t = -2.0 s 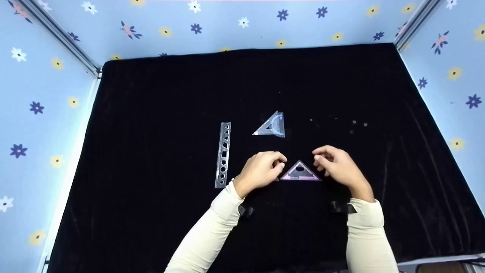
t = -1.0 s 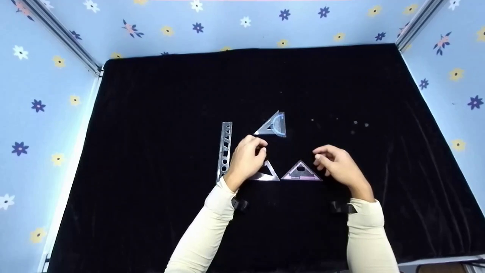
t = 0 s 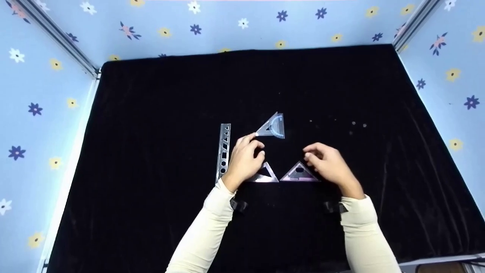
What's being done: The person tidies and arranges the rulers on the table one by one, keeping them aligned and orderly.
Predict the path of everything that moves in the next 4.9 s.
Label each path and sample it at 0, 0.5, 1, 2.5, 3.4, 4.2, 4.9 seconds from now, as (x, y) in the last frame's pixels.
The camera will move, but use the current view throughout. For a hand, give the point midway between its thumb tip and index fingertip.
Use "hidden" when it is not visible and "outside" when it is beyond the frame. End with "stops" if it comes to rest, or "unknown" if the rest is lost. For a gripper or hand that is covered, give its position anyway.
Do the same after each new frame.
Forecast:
blue semicircular protractor: (278, 126) (278, 126) (278, 126) (281, 116) (281, 113) (278, 119) (278, 119)
right hand: (299, 150) (285, 142) (275, 132) (276, 124) (275, 117) (273, 115) (270, 113)

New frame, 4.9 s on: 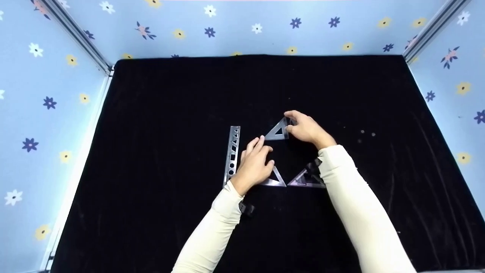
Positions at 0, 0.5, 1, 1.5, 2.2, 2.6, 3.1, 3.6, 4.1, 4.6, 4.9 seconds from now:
right hand: (280, 118) (280, 117) (281, 117) (281, 118) (281, 119) (282, 118) (283, 117) (285, 116) (287, 112) (291, 111) (292, 112)

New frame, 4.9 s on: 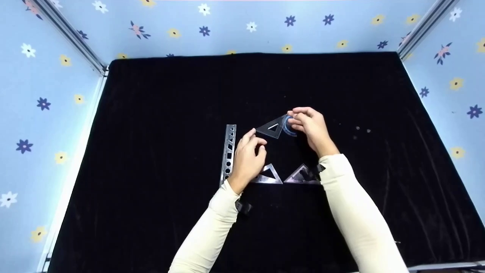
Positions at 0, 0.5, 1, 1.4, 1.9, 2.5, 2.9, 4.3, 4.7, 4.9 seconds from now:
clear gray triangle set square: (274, 127) (277, 129) (277, 131) (280, 134) (285, 138) (294, 142) (304, 144) (336, 152) (338, 154) (340, 157)
left hand: (258, 142) (259, 142) (260, 142) (262, 142) (265, 144) (275, 151) (285, 158) (315, 171) (316, 175) (320, 178)
right hand: (288, 110) (294, 115) (297, 121) (300, 125) (306, 132) (316, 140) (324, 141) (357, 147) (360, 150) (361, 151)

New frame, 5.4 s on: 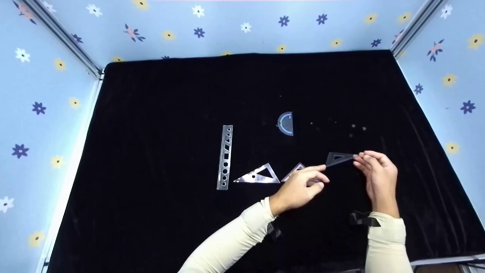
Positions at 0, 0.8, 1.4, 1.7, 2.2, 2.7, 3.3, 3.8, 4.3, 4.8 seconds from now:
clear gray triangle set square: (337, 158) (338, 164) (338, 168) stops
right hand: (358, 150) (357, 156) (355, 160) (357, 159) (356, 159) (355, 160) (356, 160) (358, 161) stops

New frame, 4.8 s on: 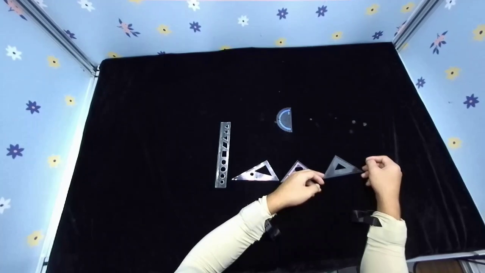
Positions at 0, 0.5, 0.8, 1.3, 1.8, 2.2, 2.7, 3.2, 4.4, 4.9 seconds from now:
left hand: (314, 182) (315, 182) (315, 181) (317, 179) (318, 181) (318, 181) (316, 177) (308, 163) (278, 127) (275, 126)
right hand: (361, 156) (361, 155) (361, 154) (360, 154) (360, 154) (360, 154) (361, 154) (360, 153) (325, 136) (309, 121)

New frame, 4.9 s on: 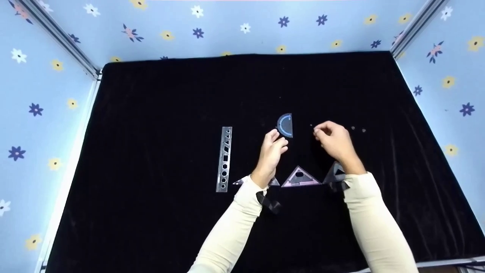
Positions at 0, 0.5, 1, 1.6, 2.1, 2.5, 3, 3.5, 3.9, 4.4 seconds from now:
left hand: (276, 132) (284, 138) (286, 142) stops
right hand: (309, 127) (298, 116) (292, 112) (287, 110) (289, 110) (289, 111) (293, 113) (295, 115) stops

